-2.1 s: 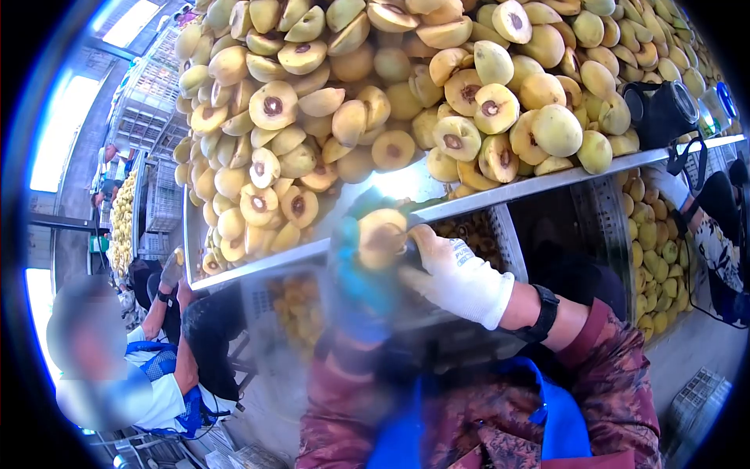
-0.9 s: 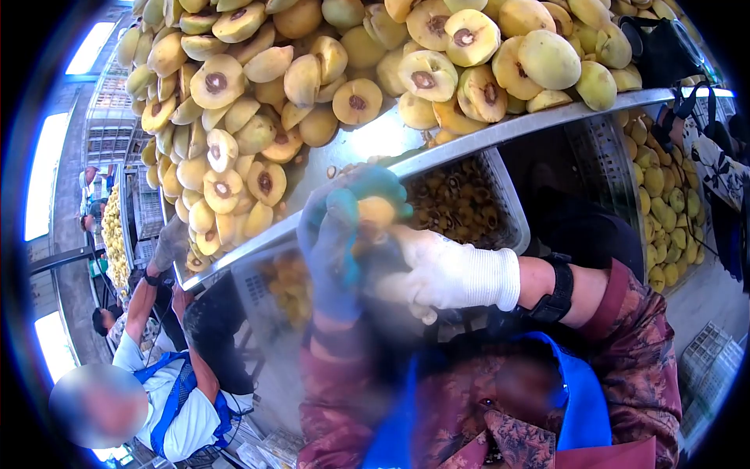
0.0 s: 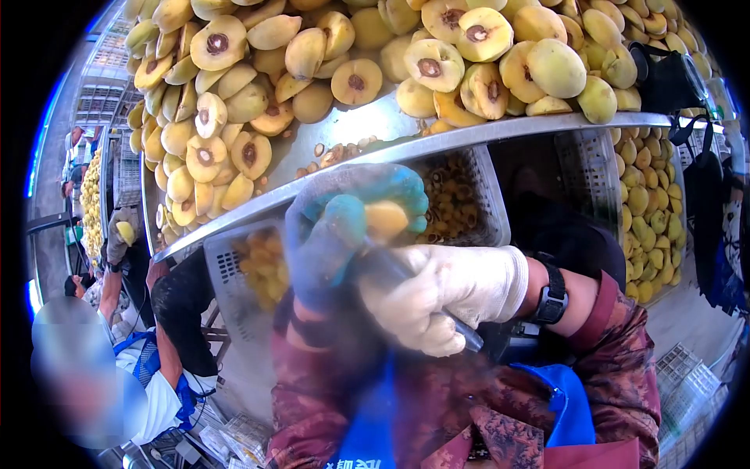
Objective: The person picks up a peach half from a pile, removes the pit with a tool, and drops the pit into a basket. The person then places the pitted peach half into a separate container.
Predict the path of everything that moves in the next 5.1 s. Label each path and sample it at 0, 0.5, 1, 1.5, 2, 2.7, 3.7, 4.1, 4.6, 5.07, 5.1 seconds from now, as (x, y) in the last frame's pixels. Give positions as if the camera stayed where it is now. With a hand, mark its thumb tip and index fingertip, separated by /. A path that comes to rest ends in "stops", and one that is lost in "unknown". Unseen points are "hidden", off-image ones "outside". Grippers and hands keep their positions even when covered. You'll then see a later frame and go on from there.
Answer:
dark-handled pitting tool: (393, 272) (373, 270) (356, 288) (360, 305) (409, 236) hidden (380, 202) (374, 206) (363, 218) (372, 246) (373, 247)
yellow peach half: (384, 219) (365, 217) (310, 215) (347, 232) (279, 250) hidden hidden hidden hidden hidden hidden
yellow peach half: (305, 53) (305, 53) (305, 53) (305, 53) (305, 53) (304, 48) (340, 187) (343, 192) (340, 192) (369, 205) (369, 206)
peach pit with flesh: (355, 225) (350, 234) (334, 272) (333, 286) (393, 207) hidden hidden hidden hidden hidden hidden
left hand: (335, 208)/(391, 177) (287, 187)/(377, 162) (242, 184)/(308, 146) (331, 179)/(355, 181) (246, 217)/(260, 198) (319, 78)/(291, 26) (273, 163)/(324, 140) (295, 178)/(338, 140) (333, 193)/(328, 160) (353, 185)/(379, 167) (355, 188)/(380, 168)
right hand: (390, 318)/(396, 313) (378, 318)/(391, 309) (357, 312)/(331, 264) (358, 339)/(331, 287) (395, 276)/(372, 225) (429, 222)/(425, 213) (371, 232)/(384, 195) (370, 227)/(379, 193) (357, 234)/(361, 209) (373, 265)/(376, 238) (373, 269)/(376, 245)

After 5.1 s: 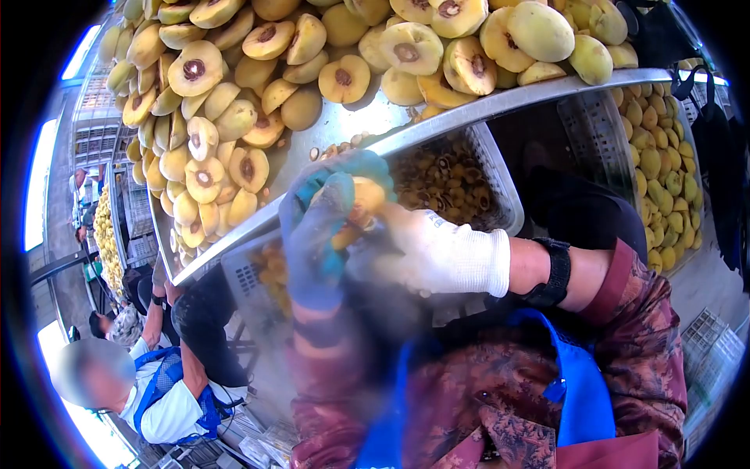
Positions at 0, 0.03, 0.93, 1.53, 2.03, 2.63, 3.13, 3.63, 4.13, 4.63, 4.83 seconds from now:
dark-handled pitting tool: (373, 243) (373, 244) (368, 250) hidden hidden (384, 200) (371, 213) (374, 196) (372, 204) (389, 136) (388, 144)
yellow peach half: (362, 202) (363, 203) (334, 193) hidden hidden hidden hidden hidden hidden hidden hidden
yellow peach half: hidden hidden hidden hidden hidden (281, 144) (326, 174) (336, 187) (340, 191) (346, 149) (337, 163)
left hand: (335, 185)/(363, 162) (338, 188)/(366, 163) (285, 171)/(334, 138) (239, 182)/(202, 160) (290, 120)/(284, 85) (261, 147)/(269, 118) (291, 145)/(316, 123) (294, 167)/(326, 142) (314, 174)/(330, 150) (291, 145)/(328, 109) (297, 163)/(313, 137)
right hand: (375, 262)/(377, 234) (375, 267)/(378, 241) (367, 269)/(362, 237) (422, 229)/(420, 229) (411, 254)/(408, 244) (384, 228)/(371, 190) (365, 242)/(368, 198) (373, 215)/(379, 188) (371, 225)/(371, 193) (363, 163)/(373, 132) (371, 175)/(380, 136)

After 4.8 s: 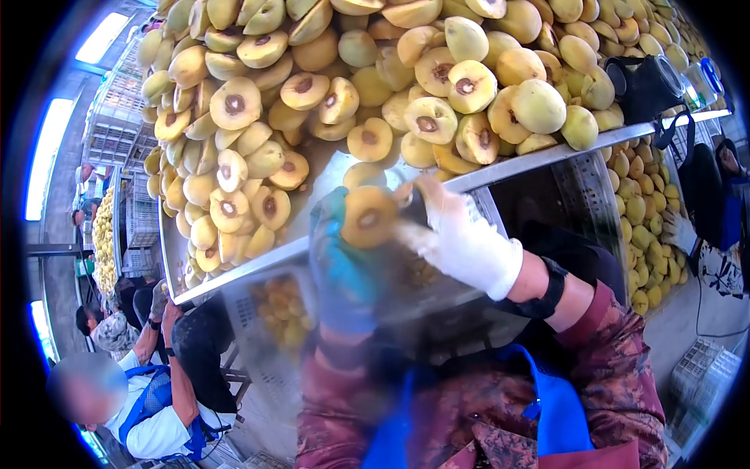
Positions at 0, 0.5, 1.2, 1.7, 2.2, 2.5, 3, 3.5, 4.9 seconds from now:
dark-handled pitting tool: (411, 205) (396, 237) (396, 268) (407, 281) (412, 286) (411, 275) (409, 257) (408, 240) (396, 275)
yellow peach half: (368, 217) (366, 229) (382, 235) (384, 239) (400, 235) (286, 269) hidden hidden hidden
yellow peach half: (364, 177) (364, 177) (364, 177) (364, 177) (364, 177) (364, 177) (352, 184) (337, 193) (391, 235)
left hand: (336, 213)/(348, 192) (331, 211)/(356, 193) (357, 222)/(367, 198) (410, 237)/(415, 215) (362, 218)/(398, 194) (251, 249)/(272, 226) (384, 187)/(346, 154) (295, 176)/(337, 159) (364, 224)/(386, 198)
right hand: (396, 230)/(404, 198) (392, 257)/(401, 233) (398, 283)/(397, 255) (404, 309)/(405, 293) (402, 324)/(410, 315) (435, 282)/(428, 273) (438, 274)/(436, 270) (402, 269)/(409, 233) (393, 299)/(389, 269)

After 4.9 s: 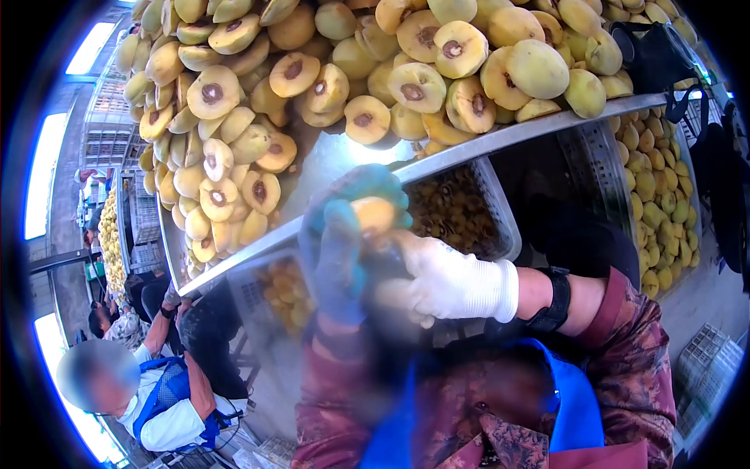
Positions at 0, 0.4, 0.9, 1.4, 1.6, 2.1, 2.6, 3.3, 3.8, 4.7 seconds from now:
dark-handled pitting tool: (384, 258) (398, 266) (393, 272) (394, 277) (388, 266) (396, 262) (391, 270) (384, 254) (386, 249) hidden
yellow peach half: (370, 217) (392, 226) (383, 233) (361, 236) (358, 222) (376, 223) (377, 234) (363, 211) (253, 277) hidden
peach pit with flesh: hidden hidden hidden hidden hidden hidden hidden (369, 224) (361, 237) hidden
left hand: (339, 207)/(367, 176) (368, 213)/(391, 183) (379, 218)/(395, 191) (330, 225)/(380, 168) (317, 214)/(369, 161) (360, 210)/(379, 172) (350, 209)/(387, 180) (359, 199)/(360, 178) (240, 261)/(243, 246) (363, 135)/(373, 104)
right hand: (381, 285)/(378, 251) (391, 309)/(387, 292) (389, 314)/(389, 299) (387, 313)/(403, 313) (382, 305)/(400, 302) (393, 299)/(380, 262) (386, 309)/(399, 309) (381, 288)/(371, 236) (389, 266)/(389, 234) (426, 255)/(424, 244)

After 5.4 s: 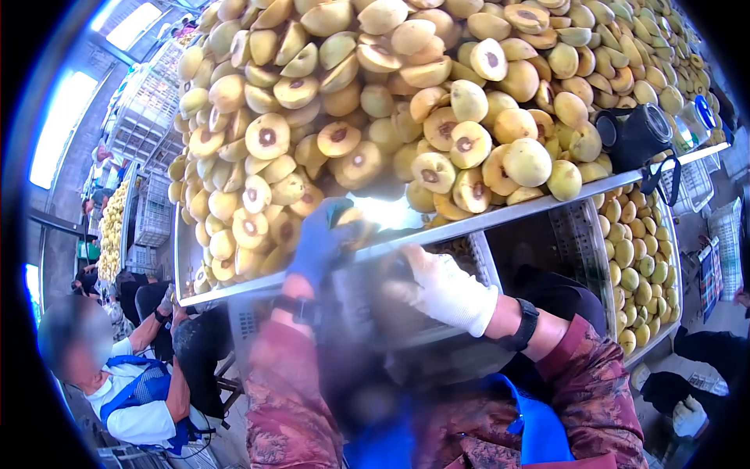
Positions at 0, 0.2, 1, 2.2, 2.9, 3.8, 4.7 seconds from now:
dark-handled pitting tool: (397, 267) (390, 262) (383, 277) (391, 303) (389, 324) hidden (403, 238)
yellow peach half: (348, 217) (329, 228) (359, 263) (387, 275) (376, 291) hidden hidden
yellow peach half: (339, 138) (339, 138) (339, 138) (339, 138) (339, 138) (339, 138) (361, 253)
left hand: (352, 225)/(347, 203) (323, 220)/(331, 204) (324, 249)/(358, 233) (377, 259)/(390, 254) (389, 283)/(396, 269) (346, 210)/(328, 160) (317, 261)/(342, 225)
right hand: (385, 289)/(397, 257) (371, 285)/(384, 253) (381, 295)/(388, 274) (387, 322)/(389, 298) (386, 355)/(390, 349) (412, 315)/(407, 302) (376, 251)/(372, 237)

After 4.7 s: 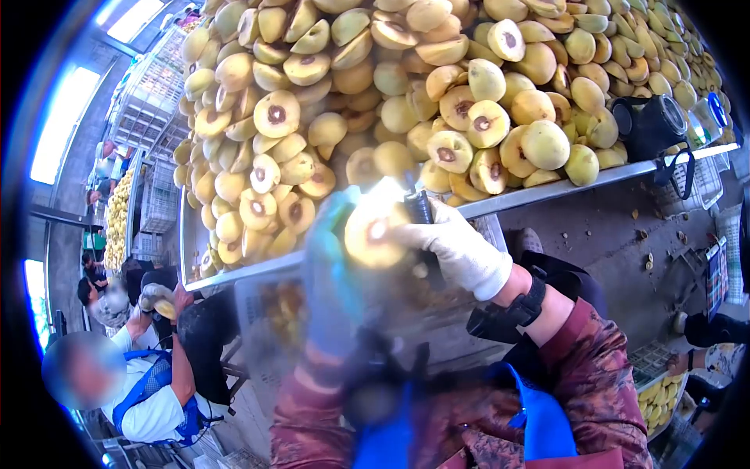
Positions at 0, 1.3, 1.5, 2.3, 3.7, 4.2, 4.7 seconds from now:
dark-handled pitting tool: (421, 217) (389, 274) (389, 284) (399, 297) hidden hidden (419, 238)
yellow peach half: (376, 232) (369, 253) (371, 255) (393, 258) (277, 293) hidden hidden
yellow peach half: (364, 168) (364, 168) (364, 168) (364, 168) (364, 168) (357, 181) (348, 195)
left hand: (330, 240)/(356, 203) (364, 250)/(347, 218) (346, 251)/(354, 218) (392, 258)/(400, 228) (269, 267)/(262, 255) (401, 180)/(400, 149) (307, 183)/(346, 169)
right hand: (392, 230)/(387, 216) (384, 293)/(386, 268) (384, 304)/(386, 277) (392, 325)/(385, 313) (442, 282)/(440, 280) (438, 274)/(439, 263) (409, 261)/(414, 233)

